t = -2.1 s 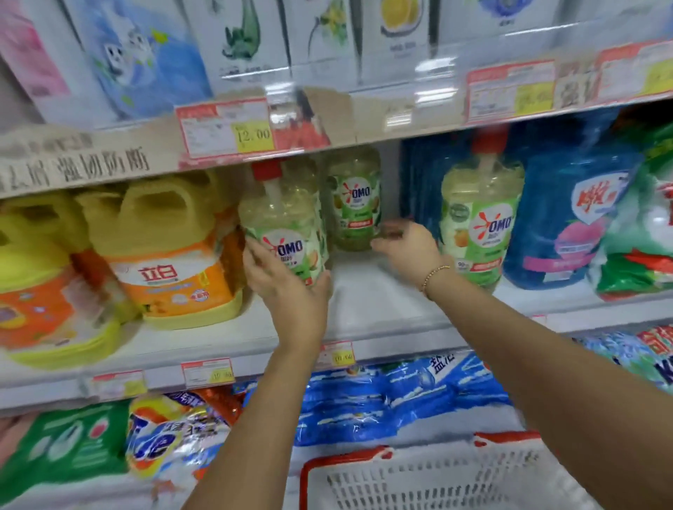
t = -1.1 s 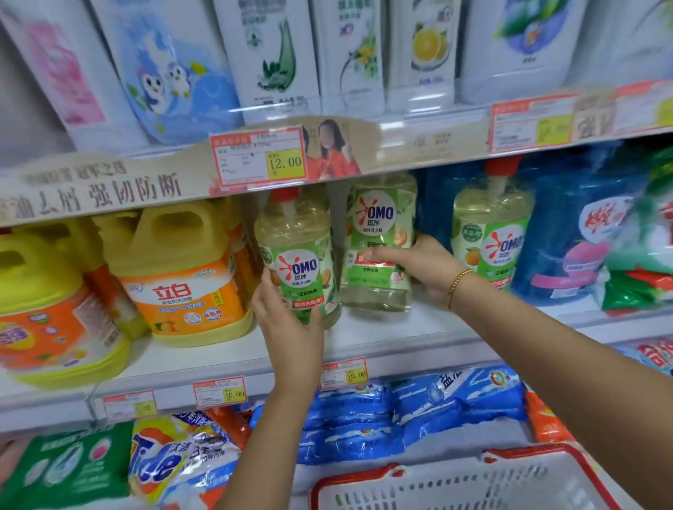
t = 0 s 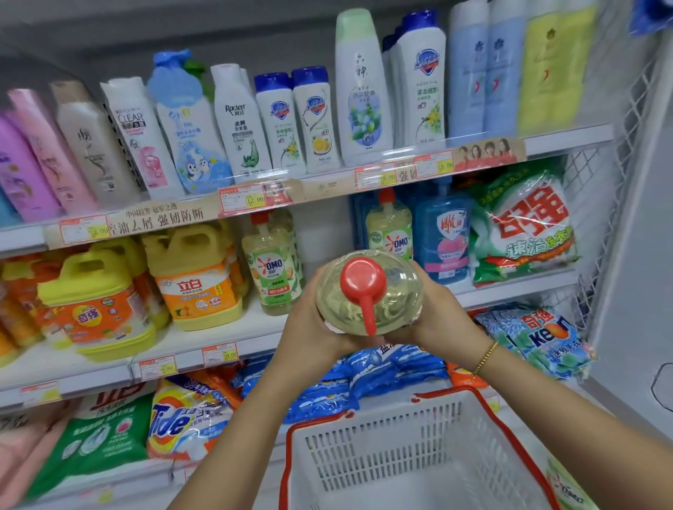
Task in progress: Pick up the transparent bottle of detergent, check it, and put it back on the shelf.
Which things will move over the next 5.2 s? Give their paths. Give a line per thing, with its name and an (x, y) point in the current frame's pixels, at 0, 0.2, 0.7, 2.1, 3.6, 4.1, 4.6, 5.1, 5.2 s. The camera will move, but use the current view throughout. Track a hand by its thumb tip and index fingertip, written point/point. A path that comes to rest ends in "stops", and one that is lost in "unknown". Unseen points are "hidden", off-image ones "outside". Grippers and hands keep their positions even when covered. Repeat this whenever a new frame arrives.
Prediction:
clear OMO detergent bottle with red pump: (369, 297) (367, 291) (316, 301) (315, 276) (342, 317) (350, 330) (395, 328) (368, 256) (363, 249)
left hand: (386, 346)/(360, 277) (382, 347)/(350, 273) (315, 295)/(305, 285) (311, 284)/(300, 262) (304, 285)/(319, 291) (318, 292)/(331, 300) (391, 375)/(385, 305) (371, 294)/(362, 237) (370, 285)/(357, 233)
right hand: (373, 340)/(379, 264) (366, 353)/(371, 282) (344, 330)/(351, 282) (359, 304)/(364, 264) (384, 289)/(332, 320) (383, 324)/(350, 352) (419, 366)/(402, 325) (393, 281)/(394, 240) (388, 267)/(388, 236)

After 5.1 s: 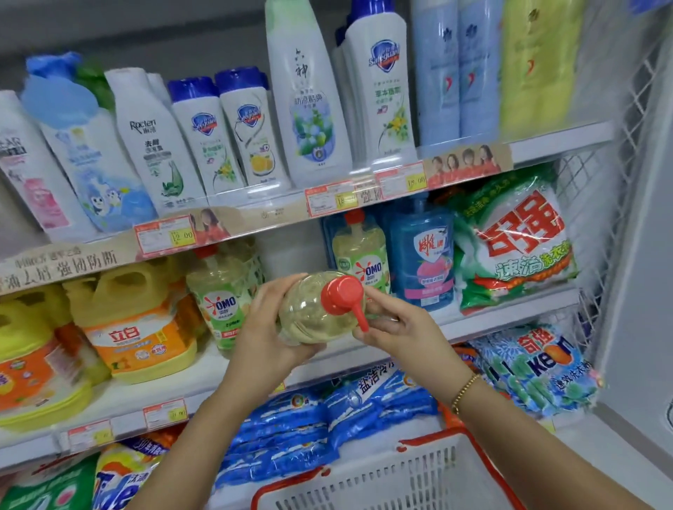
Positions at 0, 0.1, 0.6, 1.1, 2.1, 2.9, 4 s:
clear OMO detergent bottle with red pump: (319, 308) (317, 295) (308, 284) (306, 274) (304, 256) hidden hidden
clear OMO detergent bottle with red pump: (361, 254) (361, 254) (361, 254) (361, 254) (360, 269) (302, 267) (308, 256)
left hand: (330, 350)/(312, 281) (331, 334)/(311, 270) (314, 296)/(298, 269) (321, 296)/(298, 281) (327, 281)/(326, 278) (321, 289)/(294, 280) (524, 404)/(504, 425)
right hand: (353, 336)/(354, 281) (351, 313)/(349, 273) (366, 332)/(370, 320) (365, 320)/(382, 304) (367, 314)/(383, 283) (367, 317)/(368, 309) (568, 414)/(595, 419)

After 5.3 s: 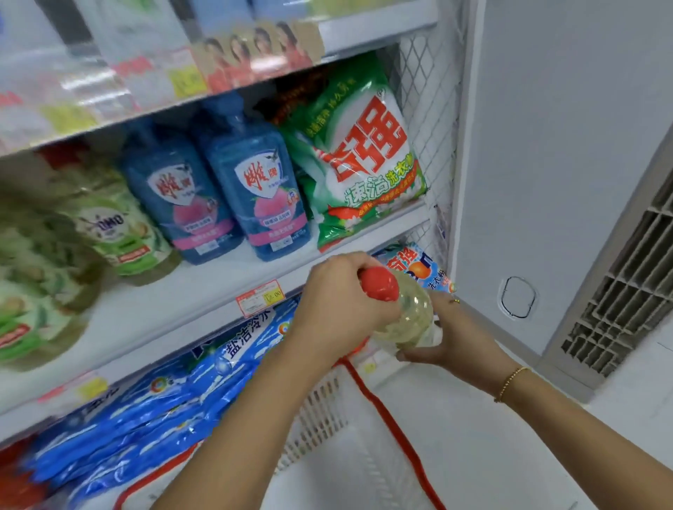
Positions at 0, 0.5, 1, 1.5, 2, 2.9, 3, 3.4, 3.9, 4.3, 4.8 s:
clear OMO detergent bottle with red pump: (402, 308) (102, 239) (77, 249) (101, 247) (95, 245) (80, 217) stops
clear OMO detergent bottle with red pump: (26, 310) (26, 310) (26, 310) (26, 310) (26, 310) (13, 314) (21, 326) outside outside outside outside
left hand: (404, 309)/(393, 278) (111, 245)/(103, 208) (74, 209)/(48, 204) (144, 253)/(121, 244) (142, 250)/(114, 245) (26, 357)/outside (27, 366)/outside outside outside outside outside
right hand: (393, 358)/(401, 293) (145, 301)/(156, 230) (138, 266)/(146, 232) (172, 263)/(169, 254) (167, 270)/(162, 256) (106, 340)/(108, 299) (101, 354)/(98, 307) (32, 389)/(8, 275) outside outside outside

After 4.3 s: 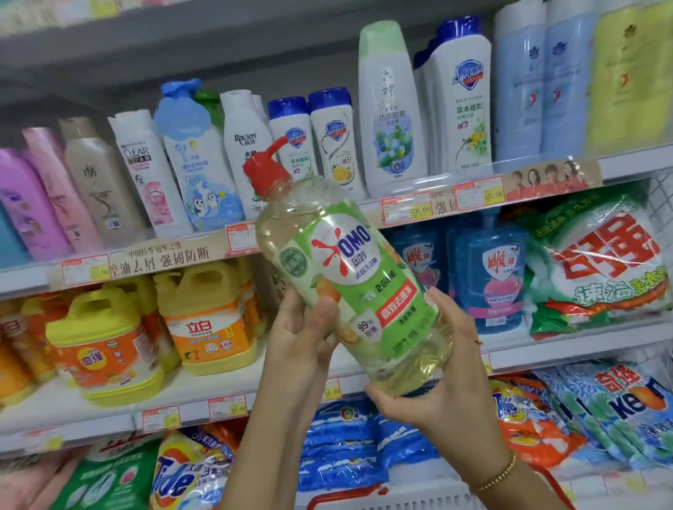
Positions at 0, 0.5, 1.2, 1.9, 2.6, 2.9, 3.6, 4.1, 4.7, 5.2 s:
clear OMO detergent bottle with red pump: (352, 284) (349, 312) (339, 304) (322, 356) (521, 474) outside outside outside stops
left hand: (343, 300)/(338, 271) (314, 321)/(322, 282) (292, 292)/(324, 290) (274, 327)/(305, 296) (427, 362)/(437, 368) (663, 405)/(627, 361) outside outside (352, 309)/(339, 302) (315, 304)/(293, 292)
right hand: (369, 393)/(419, 289) (456, 324)/(363, 339) (369, 388)/(396, 300) (422, 347)/(345, 364) (550, 461)/(484, 479) outside/(652, 478) outside outside (410, 331)/(412, 309) (341, 361)/(369, 363)

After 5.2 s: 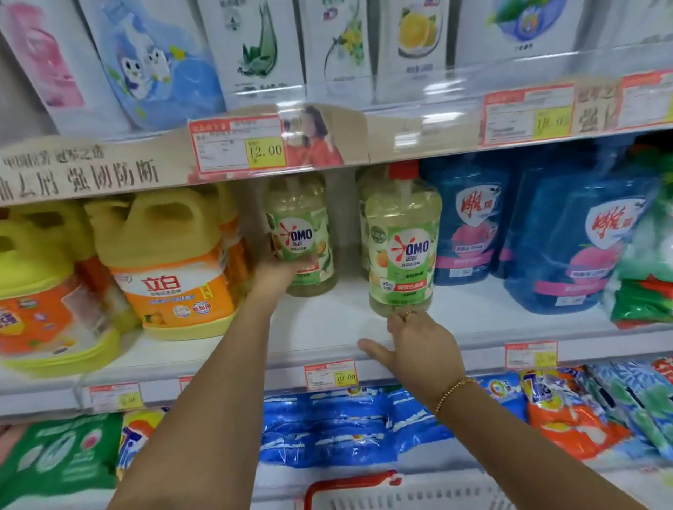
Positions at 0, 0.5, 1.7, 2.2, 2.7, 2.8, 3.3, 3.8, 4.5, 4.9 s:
clear OMO detergent bottle with red pump: (300, 237) (304, 260) (511, 215) outside (383, 226) (346, 205) (459, 195) (384, 278) (495, 378) outside
left hand: (326, 260)/(294, 239) (332, 289)/(292, 261) outside/(546, 177) unknown
right hand: (360, 340)/(396, 344) (358, 332)/(389, 333) (584, 460)/outside outside unknown

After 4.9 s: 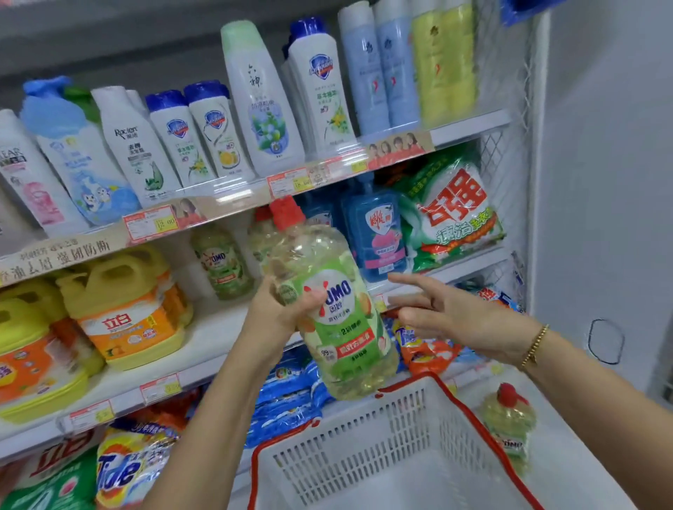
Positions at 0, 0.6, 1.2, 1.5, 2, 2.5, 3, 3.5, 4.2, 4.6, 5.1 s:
clear OMO detergent bottle with red pump: (507, 426) (512, 413) (517, 401) (515, 402) (491, 392) stops
clear OMO detergent bottle with red pump: (331, 310) (539, 342) (573, 406) (567, 437) (557, 448) hidden hidden hidden hidden hidden hidden
clear OMO detergent bottle with red pump: (222, 263) (222, 263) (222, 263) (222, 263) (222, 263) (222, 263) (217, 258) (214, 263) (232, 285) (228, 263) (227, 243)
left hand: (340, 301)/(311, 269) (534, 372)/(524, 308) (510, 417)/(511, 380) (515, 424)/(505, 374) (477, 400)/(474, 380) (241, 286)/(239, 291) (228, 267)/(212, 265) (234, 269)/(213, 265) (242, 318)/(213, 281) (255, 302)/(211, 254) (256, 255)/(241, 246)
right hand: (396, 317)/(378, 279) (543, 359)/(529, 289) (557, 414)/(576, 374) (553, 446)/(576, 411) (549, 435)/(557, 403) (263, 299)/(276, 303) (252, 317)/(264, 320) (254, 312)/(270, 324) (263, 305)/(263, 284) (255, 289)/(258, 248) (262, 320)/(289, 240)

